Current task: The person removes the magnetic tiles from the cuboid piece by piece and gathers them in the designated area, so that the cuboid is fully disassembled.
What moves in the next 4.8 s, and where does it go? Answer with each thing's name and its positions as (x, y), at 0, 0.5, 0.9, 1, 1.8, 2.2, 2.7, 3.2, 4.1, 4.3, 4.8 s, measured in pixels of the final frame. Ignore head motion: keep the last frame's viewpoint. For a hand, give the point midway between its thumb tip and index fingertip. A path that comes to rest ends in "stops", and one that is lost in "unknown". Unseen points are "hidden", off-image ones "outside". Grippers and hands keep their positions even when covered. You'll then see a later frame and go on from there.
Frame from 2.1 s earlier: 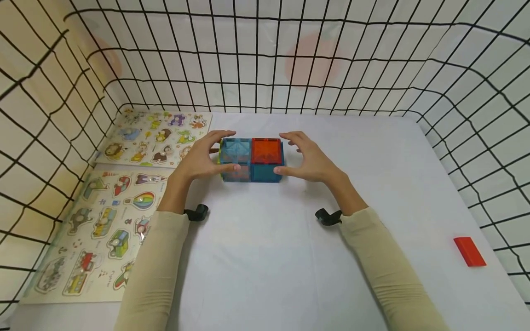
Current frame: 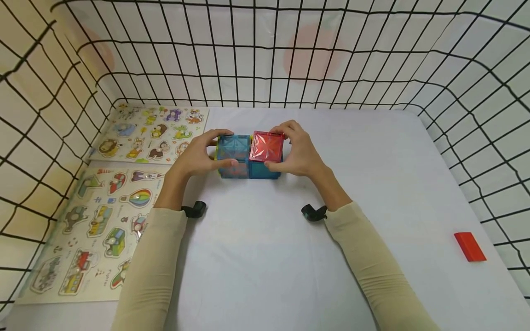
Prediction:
red square magnetic tile: (267, 147) (271, 146) (285, 136) (292, 132) (299, 131) stops
right hand: (271, 148) (275, 147) (290, 138) (296, 133) (305, 130) (305, 132) (306, 130) (303, 134) (291, 149) (289, 150) (285, 153)

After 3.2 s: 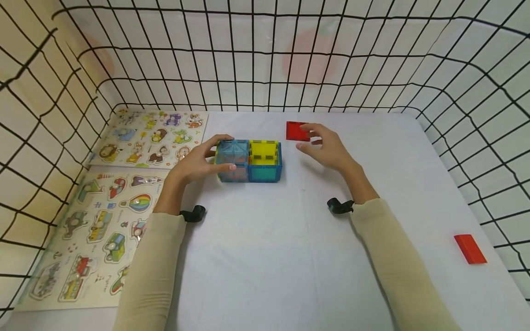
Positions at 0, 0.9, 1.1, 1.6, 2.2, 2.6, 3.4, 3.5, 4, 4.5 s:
blue square magnetic tile: (280, 161) (280, 161) (280, 161) (280, 161) (280, 161) (281, 161) (282, 159) (284, 158) (287, 154) (311, 141)
right hand: (303, 137) (290, 152) (289, 153) (285, 156) (282, 159) (282, 160) (285, 159) (286, 157) (289, 154) (313, 142)

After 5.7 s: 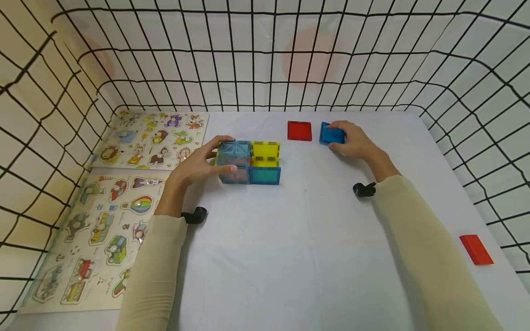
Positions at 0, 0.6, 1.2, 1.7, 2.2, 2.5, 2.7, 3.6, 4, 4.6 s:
right hand: (332, 136) (331, 135) (331, 135) (317, 140) (295, 152) (290, 156) (287, 159) (276, 168) (273, 171) (275, 172)

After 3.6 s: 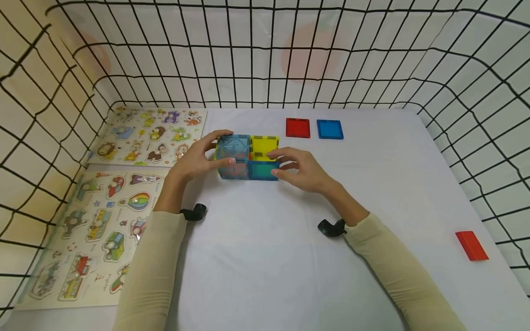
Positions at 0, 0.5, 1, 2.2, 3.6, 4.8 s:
blue square magnetic tile: (263, 170) (264, 170) (264, 172) (273, 164) (348, 132) (359, 129)
right hand: (275, 165) (271, 168) (273, 169) (281, 157) (360, 125) (371, 126)

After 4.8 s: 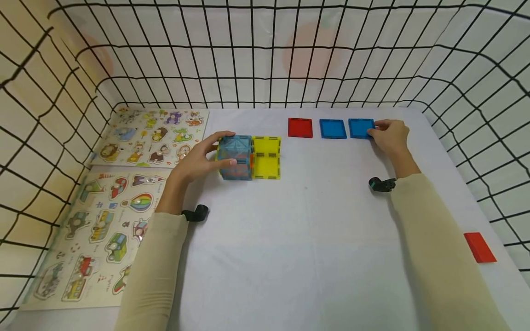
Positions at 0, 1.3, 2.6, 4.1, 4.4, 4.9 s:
right hand: (375, 125) (341, 131) (288, 142) (270, 144) (271, 144) (278, 141)

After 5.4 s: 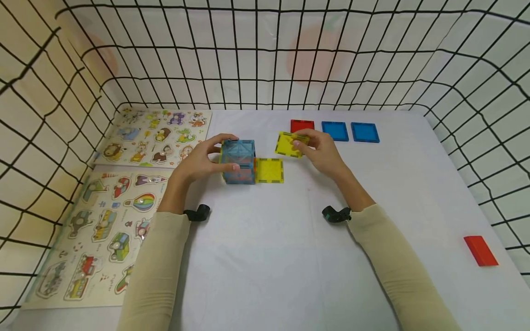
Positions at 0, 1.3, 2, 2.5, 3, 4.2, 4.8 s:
yellow square magnetic tile: (290, 144) (303, 155) stops
right hand: (296, 140) (306, 155) (306, 155) (304, 149) (288, 159) (264, 171) (262, 172)

